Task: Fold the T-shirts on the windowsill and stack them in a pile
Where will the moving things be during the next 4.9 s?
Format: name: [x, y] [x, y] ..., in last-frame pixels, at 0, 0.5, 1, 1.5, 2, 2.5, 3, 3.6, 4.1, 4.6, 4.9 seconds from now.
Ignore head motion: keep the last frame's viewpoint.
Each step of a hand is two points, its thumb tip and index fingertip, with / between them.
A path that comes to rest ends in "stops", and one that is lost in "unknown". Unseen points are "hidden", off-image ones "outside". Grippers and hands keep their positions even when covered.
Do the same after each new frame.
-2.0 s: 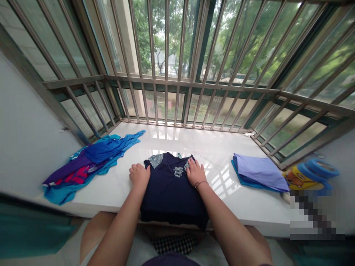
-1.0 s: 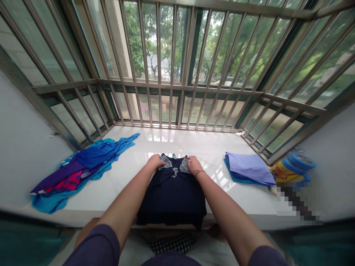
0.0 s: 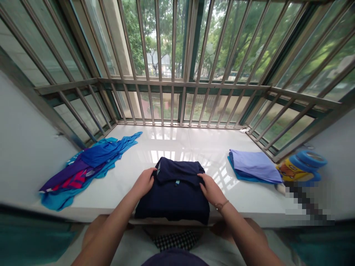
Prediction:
navy T-shirt: [175, 191] [175, 191] [178, 189] [179, 188] [179, 182] [178, 183] [180, 194] [193, 181] [190, 182] [188, 164] [188, 176]
left hand: [152, 177]/[157, 170] [156, 164]/[157, 164] [163, 161]/[159, 157] [162, 160]/[159, 158] [157, 164]/[160, 163] [157, 177]/[160, 173] [157, 201]/[163, 188] [174, 183]/[177, 176] [174, 169]/[172, 157] [166, 157]/[169, 157] [164, 189]/[169, 182]
right hand: [201, 183]/[196, 176] [200, 185]/[195, 174] [202, 171]/[194, 164] [192, 160]/[191, 157] [205, 165]/[198, 161] [205, 190]/[195, 180] [201, 205]/[198, 194] [214, 175]/[218, 175] [207, 172]/[201, 158] [210, 160]/[206, 155] [220, 188]/[208, 177]

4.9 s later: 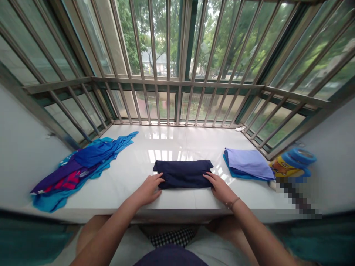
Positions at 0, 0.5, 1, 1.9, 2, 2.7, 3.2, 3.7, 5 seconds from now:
navy T-shirt: [184, 174] [185, 174] [184, 176] [185, 178] [185, 180] [184, 182] [185, 183] [185, 189] [180, 171]
left hand: [159, 188]/[165, 181] [168, 171]/[167, 163] [156, 183]/[162, 184] [157, 181]/[153, 180] [156, 181]/[154, 182] [155, 177]/[153, 173] [163, 190]/[160, 175] [146, 207]/[153, 197] [161, 204]/[169, 203]
right hand: [215, 186]/[203, 175] [199, 167]/[198, 160] [213, 187]/[202, 179] [215, 187]/[217, 188] [215, 187]/[216, 189] [217, 184]/[217, 185] [214, 199]/[211, 188] [225, 215]/[213, 201] [170, 191]/[171, 184]

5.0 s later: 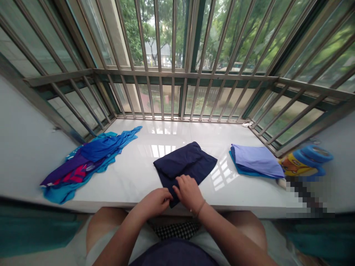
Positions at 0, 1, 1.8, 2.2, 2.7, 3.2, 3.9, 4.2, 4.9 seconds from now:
navy T-shirt: [185, 167] [185, 169] [173, 182] [173, 182] [172, 183] [172, 182] [172, 182] [172, 183] [175, 175]
left hand: [167, 198]/[174, 198] [167, 193]/[174, 192] [141, 199]/[144, 198] [140, 202]/[144, 199] [139, 203]/[145, 199] [140, 202]/[144, 199] [139, 202]/[144, 199] [136, 204]/[143, 199] [151, 169]/[145, 175]
right hand: [175, 186]/[176, 179] [175, 209]/[175, 201] [200, 195]/[201, 185] [208, 191]/[209, 194] [198, 205]/[189, 199] [195, 195]/[197, 187] [205, 203]/[198, 201] [209, 211]/[201, 207] [201, 173]/[201, 170]

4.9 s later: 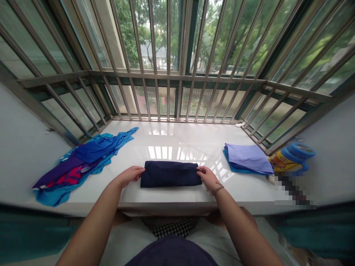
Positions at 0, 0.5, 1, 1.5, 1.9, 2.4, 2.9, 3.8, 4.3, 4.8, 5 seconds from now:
navy T-shirt: [171, 174] [171, 168] [181, 169] [180, 166] [177, 168] [179, 162] [267, 134] [249, 156] stops
blue Yantai marathon T-shirt: [99, 149] [99, 149] [99, 149] [99, 149] [99, 149] [99, 149] [99, 149] [99, 149] [101, 144] [150, 163] [171, 181]
left hand: [148, 169]/[142, 175] [151, 164]/[146, 164] [158, 167]/[154, 168] [164, 171]/[164, 171] [158, 165]/[160, 164] [161, 165]/[161, 167] [161, 167]/[161, 171] [159, 167]/[159, 170] [99, 153]/[94, 154] [178, 198]/[176, 199] [187, 227]/[182, 225]
right hand: [197, 172]/[196, 169] [197, 166]/[197, 165] [203, 164]/[206, 167] [169, 168]/[168, 169] [163, 183]/[163, 173] [185, 161]/[182, 160] [252, 140]/[251, 138] [197, 181]/[197, 173] [198, 180]/[197, 173] [196, 186]/[194, 174] [194, 200]/[187, 195]

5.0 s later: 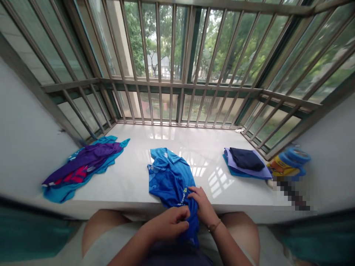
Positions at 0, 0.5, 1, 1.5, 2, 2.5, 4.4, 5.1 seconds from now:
blue Yantai marathon T-shirt: [172, 181] [163, 189] [171, 131] [169, 165] [175, 175] [172, 180] [162, 158] [150, 141]
left hand: [188, 225]/[183, 223] [127, 168]/[127, 171] [115, 104]/[115, 107] [137, 173]/[139, 170] [172, 169]/[168, 162] [166, 179]/[167, 178] [138, 116]/[133, 116] [160, 166]/[158, 158]
right hand: [194, 202]/[187, 196] [207, 180]/[205, 178] [220, 125]/[219, 121] [199, 201]/[192, 198] [158, 225]/[162, 219] [191, 179]/[191, 180] [201, 112]/[204, 106] [165, 166]/[165, 159]

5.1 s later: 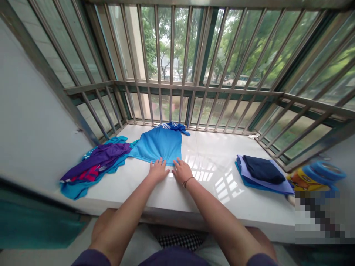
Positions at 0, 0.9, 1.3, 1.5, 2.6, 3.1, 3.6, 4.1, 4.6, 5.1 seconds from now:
blue Yantai marathon T-shirt: [160, 145] [180, 190] [180, 183] [180, 184] [183, 197] [182, 194] [178, 189] stops
left hand: [168, 171]/[166, 162] [166, 223]/[164, 223] [170, 180]/[168, 171] [169, 190]/[166, 178] [144, 180]/[140, 175] [170, 177]/[169, 167] [168, 166]/[166, 159] [167, 165]/[165, 157] unknown
right hand: [173, 171]/[174, 164] [205, 240]/[203, 240] [191, 193]/[190, 182] [193, 198]/[194, 186] [216, 191]/[223, 185] [193, 185]/[194, 174] [186, 169]/[189, 160] [196, 162]/[196, 157] [222, 173]/[223, 176] unknown

